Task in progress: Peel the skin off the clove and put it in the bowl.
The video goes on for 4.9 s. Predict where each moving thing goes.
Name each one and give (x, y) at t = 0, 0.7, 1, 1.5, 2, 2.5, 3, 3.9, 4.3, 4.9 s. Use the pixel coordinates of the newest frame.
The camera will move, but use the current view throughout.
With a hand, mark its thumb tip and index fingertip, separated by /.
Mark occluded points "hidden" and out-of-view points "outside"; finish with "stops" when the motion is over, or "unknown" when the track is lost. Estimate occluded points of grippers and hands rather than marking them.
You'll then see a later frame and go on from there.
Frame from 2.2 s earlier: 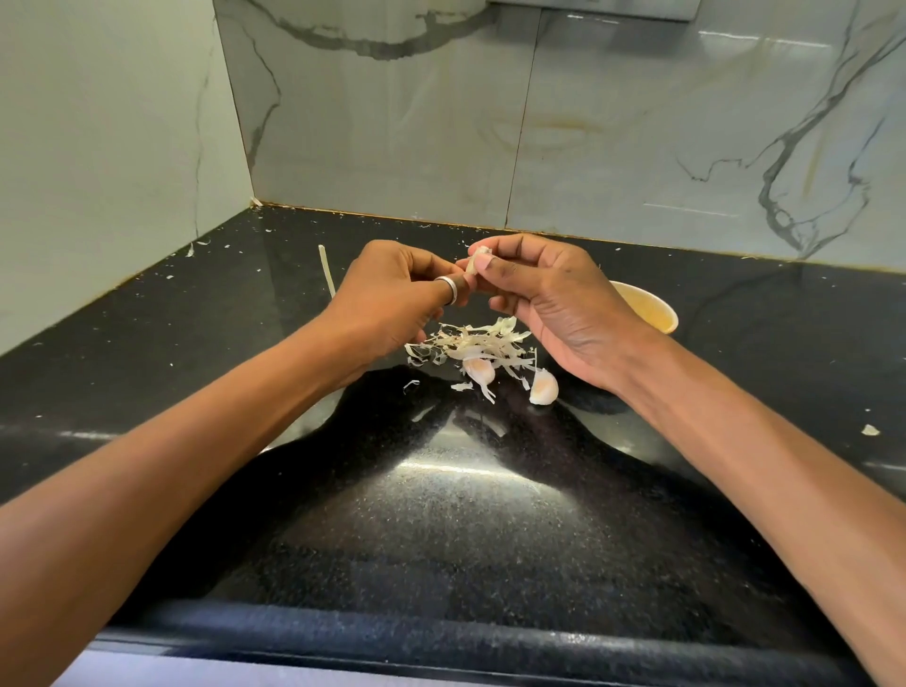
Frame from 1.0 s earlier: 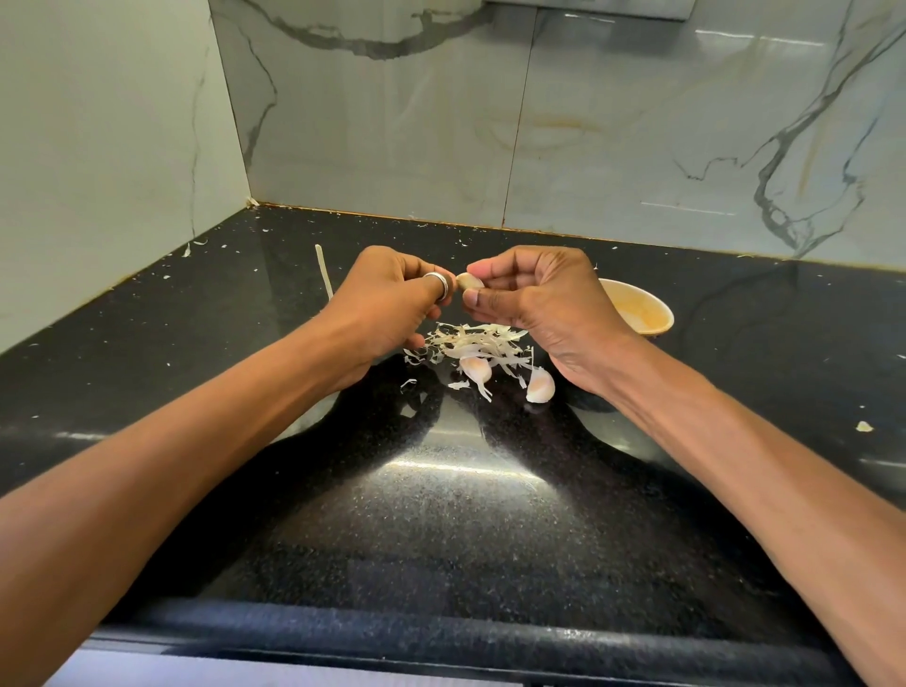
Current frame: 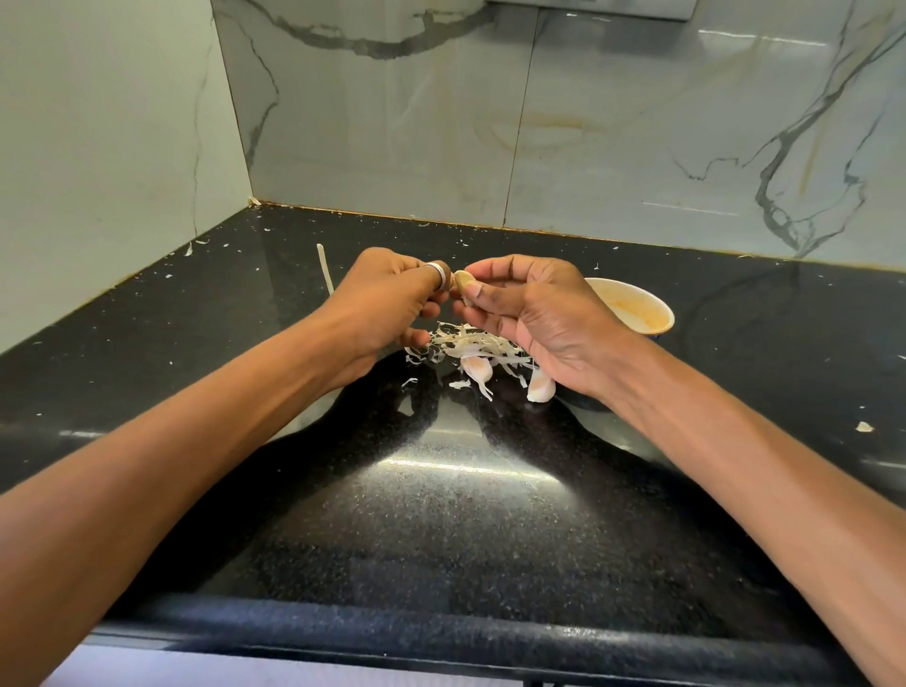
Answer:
small garlic clove: (463, 283) (474, 275) (472, 277) (476, 273) (474, 276) (471, 278) (478, 270) (484, 262) (471, 276) (467, 282)
left hand: (448, 274)/(459, 294) (449, 248)/(460, 273) (446, 261)/(462, 270) (435, 252)/(444, 262) (460, 265)/(461, 270) (446, 280)/(461, 280) (441, 278)/(457, 286) (454, 277)/(450, 290) (464, 266)/(469, 265) (465, 272)/(463, 274)
right hand: (467, 294)/(465, 281) (479, 281)/(470, 260) (477, 285)/(467, 264) (481, 279)/(472, 260) (476, 281)/(469, 262) (465, 293)/(468, 272) (472, 285)/(476, 266) (482, 267)/(480, 250) (465, 290)/(464, 265) (467, 298)/(460, 278)

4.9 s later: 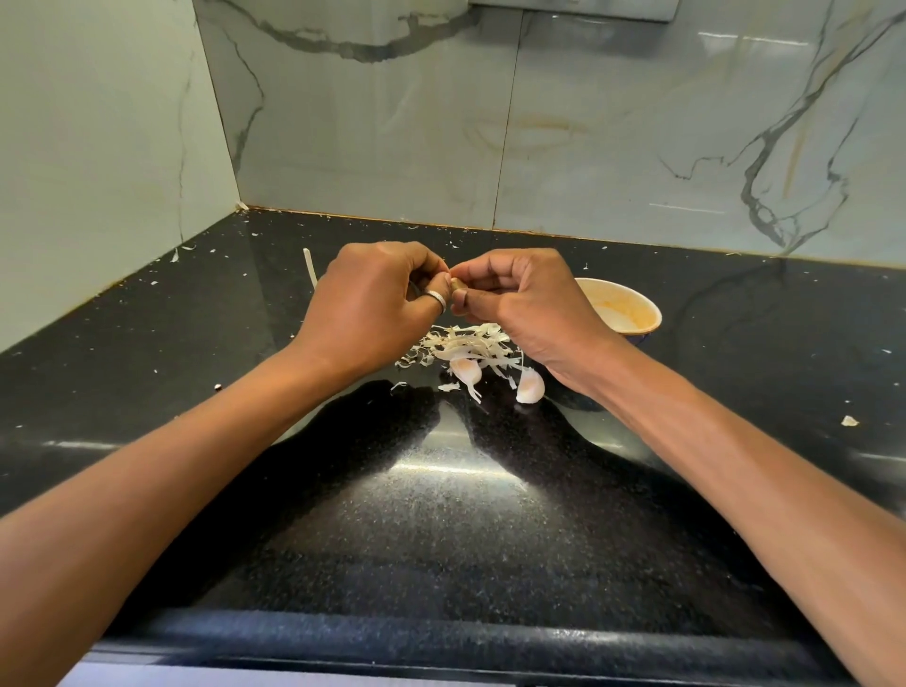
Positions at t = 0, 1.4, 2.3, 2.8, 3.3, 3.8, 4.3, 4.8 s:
left hand: (452, 274)/(450, 276) (451, 271)/(455, 267) (446, 278)/(447, 281) (437, 265)/(441, 273) (428, 274)/(440, 283) (415, 267)/(434, 269) (448, 264)/(452, 263) (444, 269)/(451, 270)
right hand: (455, 300)/(447, 280) (455, 292)/(450, 273) (446, 296)/(444, 283) (448, 293)/(444, 278) (451, 299)/(447, 278) (464, 277)/(462, 262) (454, 288)/(456, 265) (453, 291)/(455, 274)

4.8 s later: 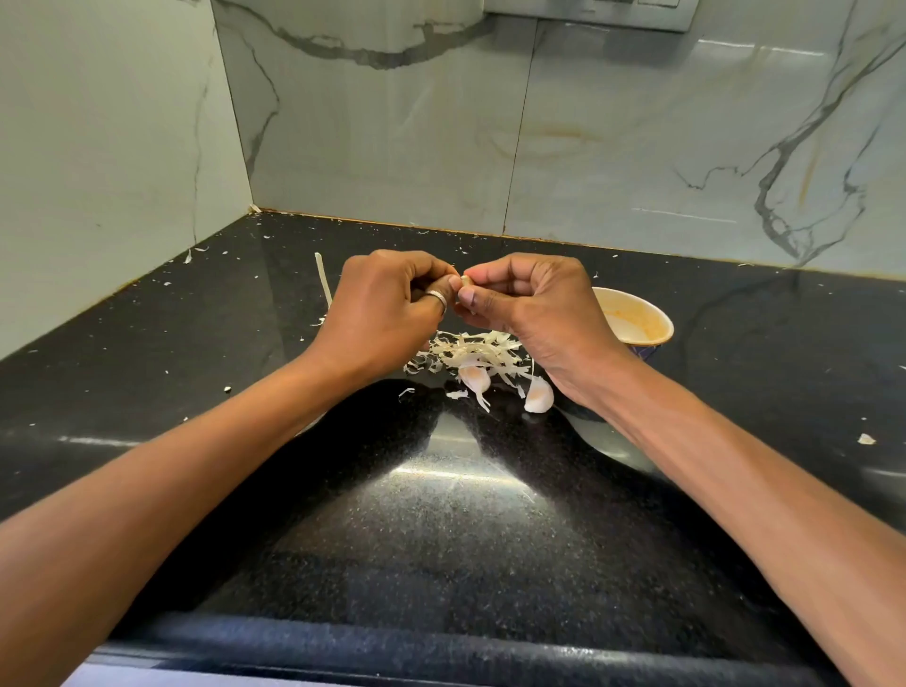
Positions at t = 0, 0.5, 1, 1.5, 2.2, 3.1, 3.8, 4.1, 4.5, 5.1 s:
small garlic clove: (464, 283) (463, 290) (463, 282) (485, 267) (475, 278) (461, 298) (450, 293) (472, 272) (463, 264) (452, 287)
left hand: (454, 276)/(461, 277) (450, 283)/(461, 290) (449, 280)/(450, 290) (443, 286)/(446, 301) (453, 275)/(460, 270) (457, 292)/(450, 297) (447, 292)/(442, 295) (474, 281)/(480, 273) (463, 271)/(467, 263) (458, 294)/(460, 260)
right hand: (463, 298)/(465, 281) (461, 307)/(461, 288) (464, 299)/(464, 278) (483, 273)/(483, 254) (477, 283)/(474, 263) (465, 302)/(449, 288) (473, 281)/(469, 261) (476, 280)/(470, 259) (468, 290)/(461, 258) (470, 283)/(453, 288)

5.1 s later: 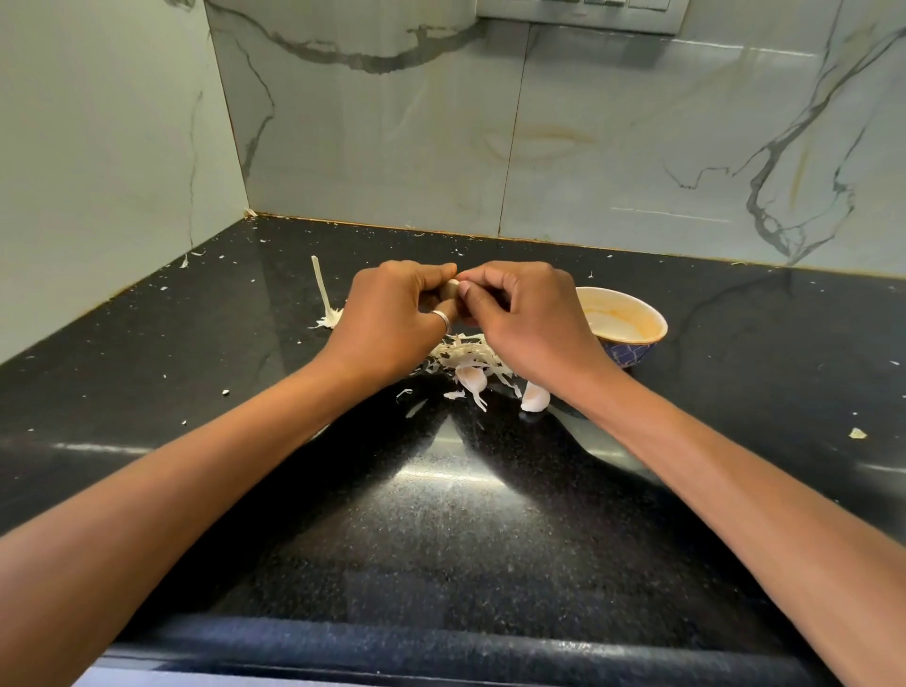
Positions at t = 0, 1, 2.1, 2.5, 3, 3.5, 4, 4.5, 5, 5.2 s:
small garlic clove: (449, 289) (453, 300) (456, 311) (458, 303) (453, 304) (456, 313) (463, 302) (456, 293) (458, 298) (459, 301)
left hand: (455, 295)/(456, 262) (458, 294)/(448, 313) (454, 310)/(454, 326) (447, 315)/(469, 324) (453, 305)/(450, 320) (459, 308)/(452, 334) (454, 312)/(473, 325) (454, 304)/(472, 305) (464, 307)/(482, 298) (461, 309)/(476, 295)
right hand: (466, 284)/(450, 290) (474, 294)/(468, 310) (470, 301)/(483, 331) (476, 293)/(476, 321) (468, 299)/(472, 323) (471, 306)/(493, 331) (482, 291)/(487, 323) (468, 286)/(458, 305) (475, 286)/(467, 296) (472, 290)/(469, 301)

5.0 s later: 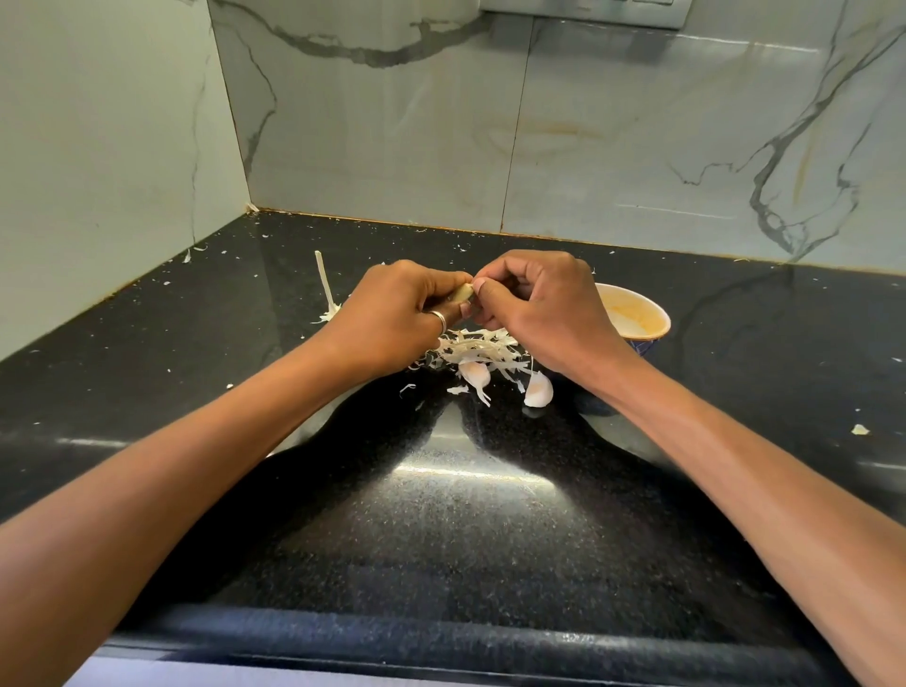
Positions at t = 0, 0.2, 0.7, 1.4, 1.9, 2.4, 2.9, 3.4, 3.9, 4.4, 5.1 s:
small garlic clove: (462, 293) (463, 296) (465, 289) (448, 246) (460, 260) (464, 277) (461, 292) (466, 290) (461, 290) (460, 283) (467, 279)
left hand: (468, 302)/(486, 293) (464, 304)/(479, 290) (466, 293)/(475, 278) (455, 252)/(456, 237) (466, 275)/(463, 249) (459, 282)/(466, 256) (453, 291)/(466, 274) (460, 292)/(471, 277) (464, 300)/(469, 278) (470, 297)/(471, 269) (473, 281)/(473, 264)

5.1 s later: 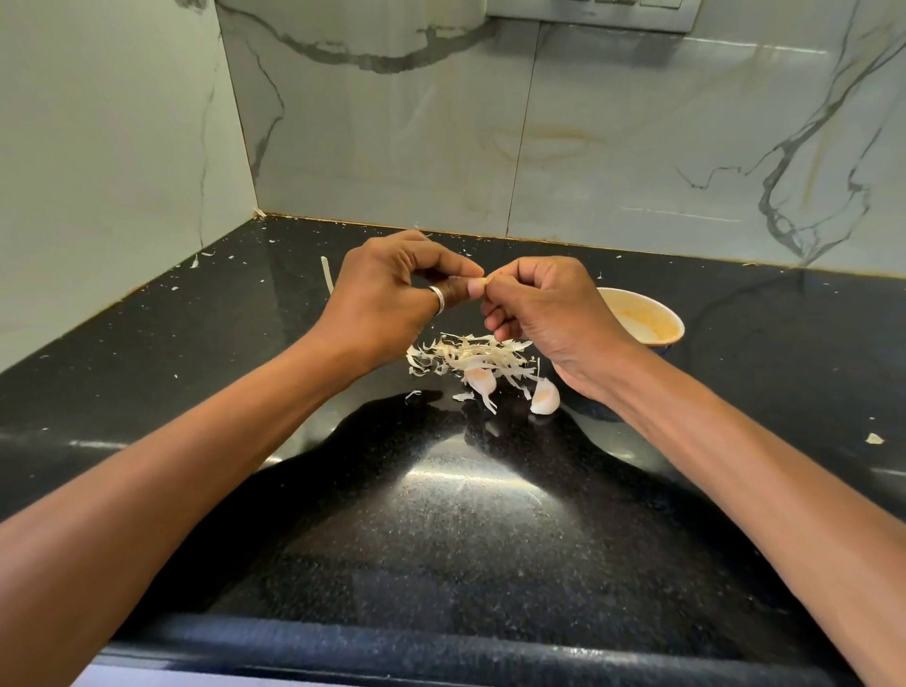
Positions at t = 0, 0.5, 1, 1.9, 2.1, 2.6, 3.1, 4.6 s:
small garlic clove: (473, 285) (473, 290) (469, 290) (429, 247) (442, 251) (459, 259) (470, 277) (462, 291)
left hand: (480, 287)/(479, 270) (472, 287)/(476, 261) (470, 300)/(471, 274) (432, 243)/(426, 240) (444, 250)/(438, 241) (469, 277)/(463, 244) (482, 295)/(472, 267) (467, 297)/(477, 278)
right hand: (479, 294)/(478, 301) (489, 296)/(485, 306) (486, 298)/(479, 305) (500, 270)/(501, 276) (494, 278)/(492, 285) (487, 276)/(488, 278) (485, 274)/(476, 277) (483, 286)/(473, 290)

